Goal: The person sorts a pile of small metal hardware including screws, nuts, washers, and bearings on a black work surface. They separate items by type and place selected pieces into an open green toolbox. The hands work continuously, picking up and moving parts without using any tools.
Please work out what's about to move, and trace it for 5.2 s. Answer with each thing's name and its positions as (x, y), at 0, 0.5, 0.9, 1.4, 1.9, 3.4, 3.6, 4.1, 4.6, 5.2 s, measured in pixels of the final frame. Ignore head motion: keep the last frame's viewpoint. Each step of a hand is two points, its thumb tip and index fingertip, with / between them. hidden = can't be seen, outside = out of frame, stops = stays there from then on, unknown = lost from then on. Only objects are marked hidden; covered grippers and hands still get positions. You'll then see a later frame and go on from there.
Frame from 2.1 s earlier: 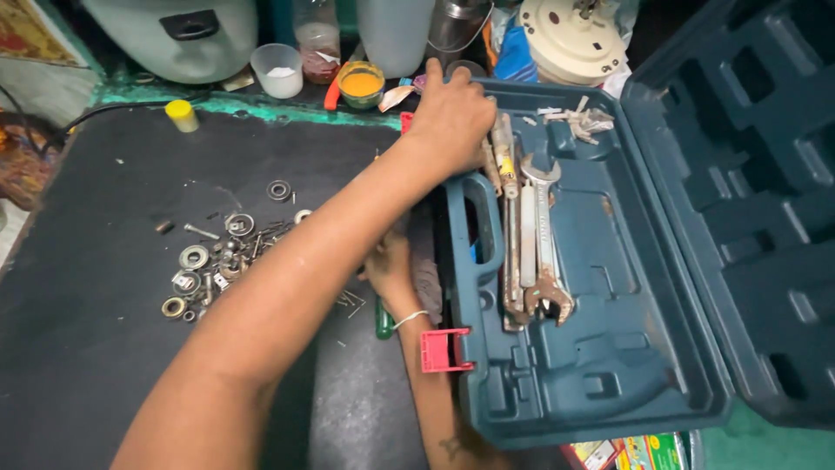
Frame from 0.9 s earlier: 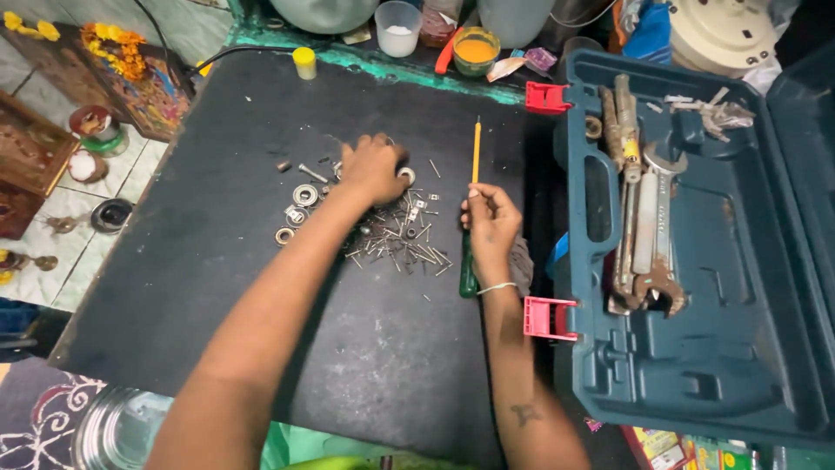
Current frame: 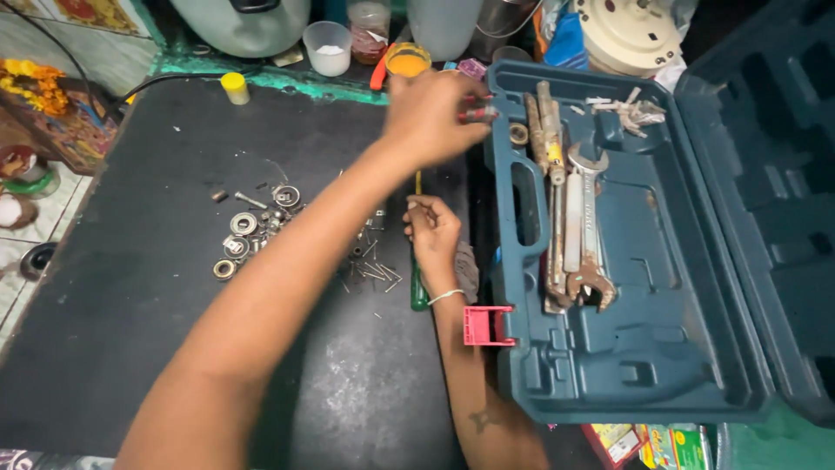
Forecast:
dark steel ball bearing: (480, 114) (497, 120) (509, 125) (522, 130) stops
small silver ball bearing: (347, 197) (347, 197) (347, 197) (347, 197) (358, 169) hidden hidden hidden hidden hidden
steel ball bearing: (286, 196) (286, 196) (286, 196) (286, 196) (286, 196) (286, 196) (286, 196) (286, 196) (286, 196) (304, 186)
left hand: (477, 134)/(475, 104) (532, 123)/(529, 103) (525, 141)/(520, 112) (356, 186)/(353, 169) (371, 185)/(357, 168) (530, 153)/(524, 138) (471, 153)/(473, 130) (239, 219)/(218, 189) (307, 239)/(274, 198) (316, 191)/(296, 181)

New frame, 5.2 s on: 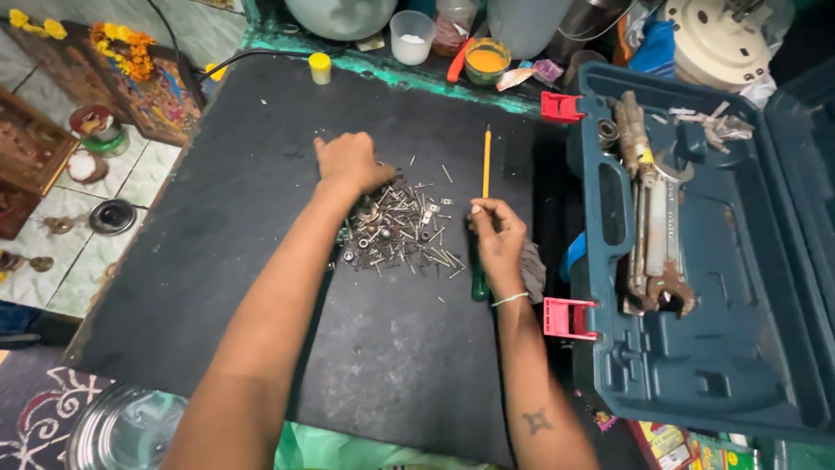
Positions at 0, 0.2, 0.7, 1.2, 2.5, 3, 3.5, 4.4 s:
steel ball bearing: (384, 166) (390, 163) (417, 160) (629, 132) (610, 149) stops
left hand: (390, 173)/(370, 161) (394, 158)/(396, 158) (420, 157)/(424, 142) (629, 154)/(631, 123) (572, 146)/(575, 107) (383, 209)/(365, 169) (401, 214)/(404, 186) (265, 123)/(304, 125)
right hand: (474, 207)/(471, 203) (473, 207)/(470, 203) (475, 208)/(472, 203) (474, 212)/(472, 204) (476, 207)/(473, 200) (476, 202)/(473, 198) (413, 229)/(414, 217) (330, 186)/(329, 169)

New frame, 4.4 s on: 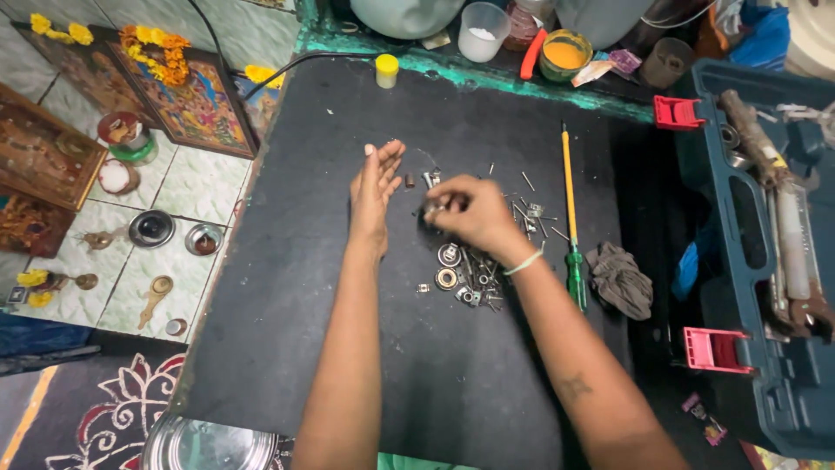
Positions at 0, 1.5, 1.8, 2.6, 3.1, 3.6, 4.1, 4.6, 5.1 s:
wide silver ball bearing: (434, 209) hidden (518, 238) hidden hidden hidden hidden hidden hidden
copper-toned ball bearing: hidden (465, 233) (520, 205) (746, 30) (736, 104) hidden hidden hidden hidden
left hand: (368, 150)/(397, 145) (386, 155)/(408, 153) (387, 155)/(408, 154) (385, 163)/(404, 162) (386, 162)/(405, 162) (393, 161)/(408, 160) (397, 165)/(409, 161) (404, 164)/(412, 157) (412, 166)/(415, 159)
right hand: (437, 214)/(433, 195) (465, 247)/(465, 221) (536, 206)/(498, 212) outside (743, 95)/(754, 92) (716, 96)/(727, 87) (721, 107)/(713, 97) (620, 10)/(626, 6) (481, 241)/(475, 236)

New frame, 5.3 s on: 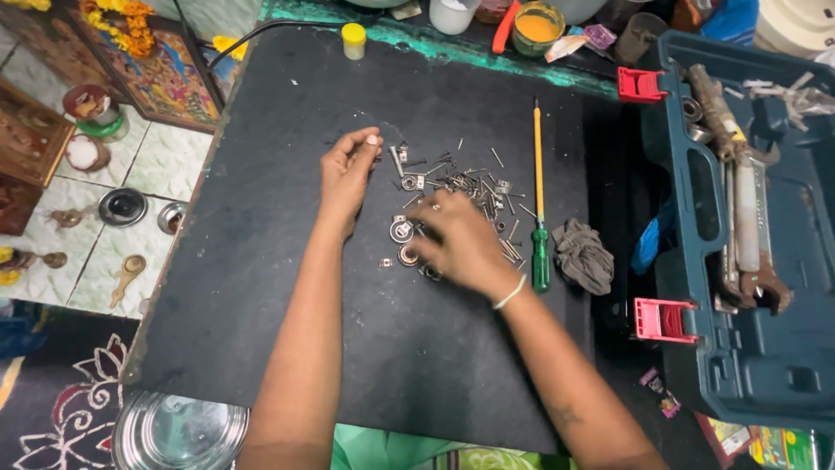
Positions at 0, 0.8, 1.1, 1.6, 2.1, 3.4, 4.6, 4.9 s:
silver shielded ball bearing: (401, 231) (478, 193) (490, 198) (487, 187) (471, 191) hidden hidden hidden
brass-ringed ball bearing: (408, 255) (408, 255) (425, 259) (430, 192) (451, 193) hidden hidden hidden
left hand: (375, 140)/(378, 131) (424, 224)/(418, 217) (424, 284)/(419, 249) (426, 205)/(434, 182) (457, 208)/(455, 179) (425, 182)/(405, 149) (422, 183)/(406, 153) (426, 189)/(410, 157)
right hand: (412, 249)/(410, 216) (497, 188)/(472, 180) (527, 171)/(488, 175) (553, 169)/(482, 155) (535, 175)/(467, 160) outside (540, 18)/(542, 5) (486, 190)/(518, 155)

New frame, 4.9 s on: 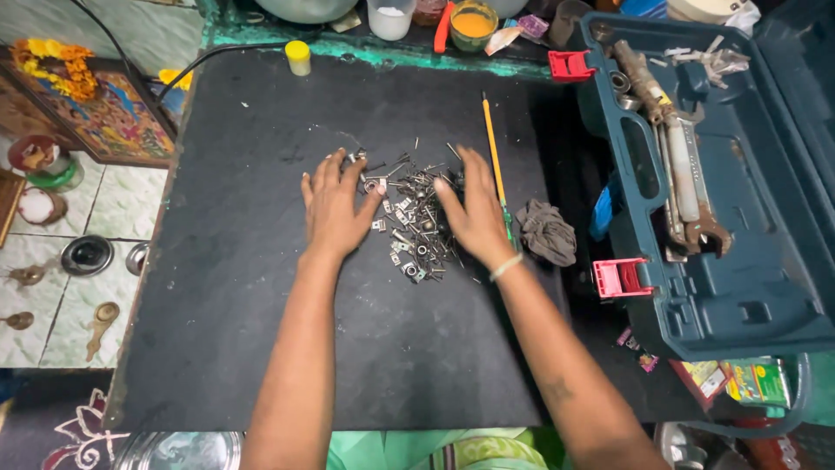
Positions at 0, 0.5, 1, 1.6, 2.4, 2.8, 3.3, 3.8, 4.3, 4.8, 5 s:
pile of screws and nails: (420, 219) (421, 216) (419, 201) (424, 235) stops
handful of small metal clips: hidden hidden hidden (479, 174) hidden hidden (461, 180) (467, 176) (424, 206) (435, 213) (444, 210)
left hand: (380, 191)/(361, 162) (388, 194)/(366, 162) (389, 188)/(376, 158) (324, 153)/(345, 143) (397, 202)/(400, 180) (397, 201)/(396, 195) (377, 186)/(371, 182) (387, 195)/(389, 190) (417, 195)/(420, 175) (409, 186)/(408, 175) (384, 182)/(360, 149)
right hand: (436, 183)/(462, 145) (435, 217)/(459, 177) (377, 260)/(374, 235) (483, 163)/(483, 164) (449, 182)/(453, 174) (455, 186)/(452, 183) (492, 156)/(463, 159) (514, 150)/(470, 154) (460, 166)/(417, 183) (463, 175)/(431, 190) (489, 167)/(468, 181)

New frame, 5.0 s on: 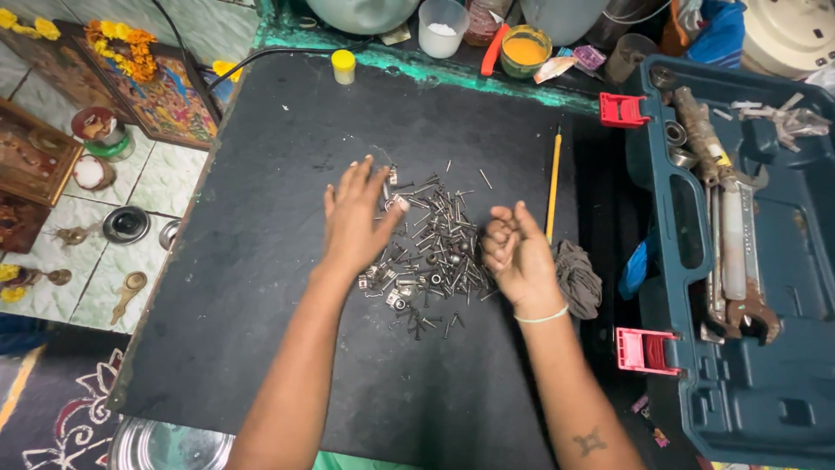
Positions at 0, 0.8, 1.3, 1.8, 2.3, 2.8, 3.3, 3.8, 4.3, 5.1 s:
handful of small metal clips: (467, 242) (505, 233) (526, 227) (509, 236) (495, 240) (499, 240) (503, 241) hidden hidden (492, 252)
left hand: (408, 206)/(388, 169) (439, 232)/(443, 204) (450, 219)/(451, 206) (472, 207)/(479, 199) (492, 215)/(494, 204) (430, 225)/(435, 215) (486, 239)/(486, 227) (389, 249)/(391, 225) (424, 241)/(424, 229) (397, 227)/(398, 209)
right hand: (521, 204)/(497, 215) (553, 201)/(530, 210) (581, 200)/(525, 194) (529, 203)/(503, 209) (516, 205)/(487, 218) (560, 200)/(549, 230) (522, 207)/(491, 223) (460, 249)/(459, 248) (500, 226)/(499, 226) (487, 220)/(472, 234)

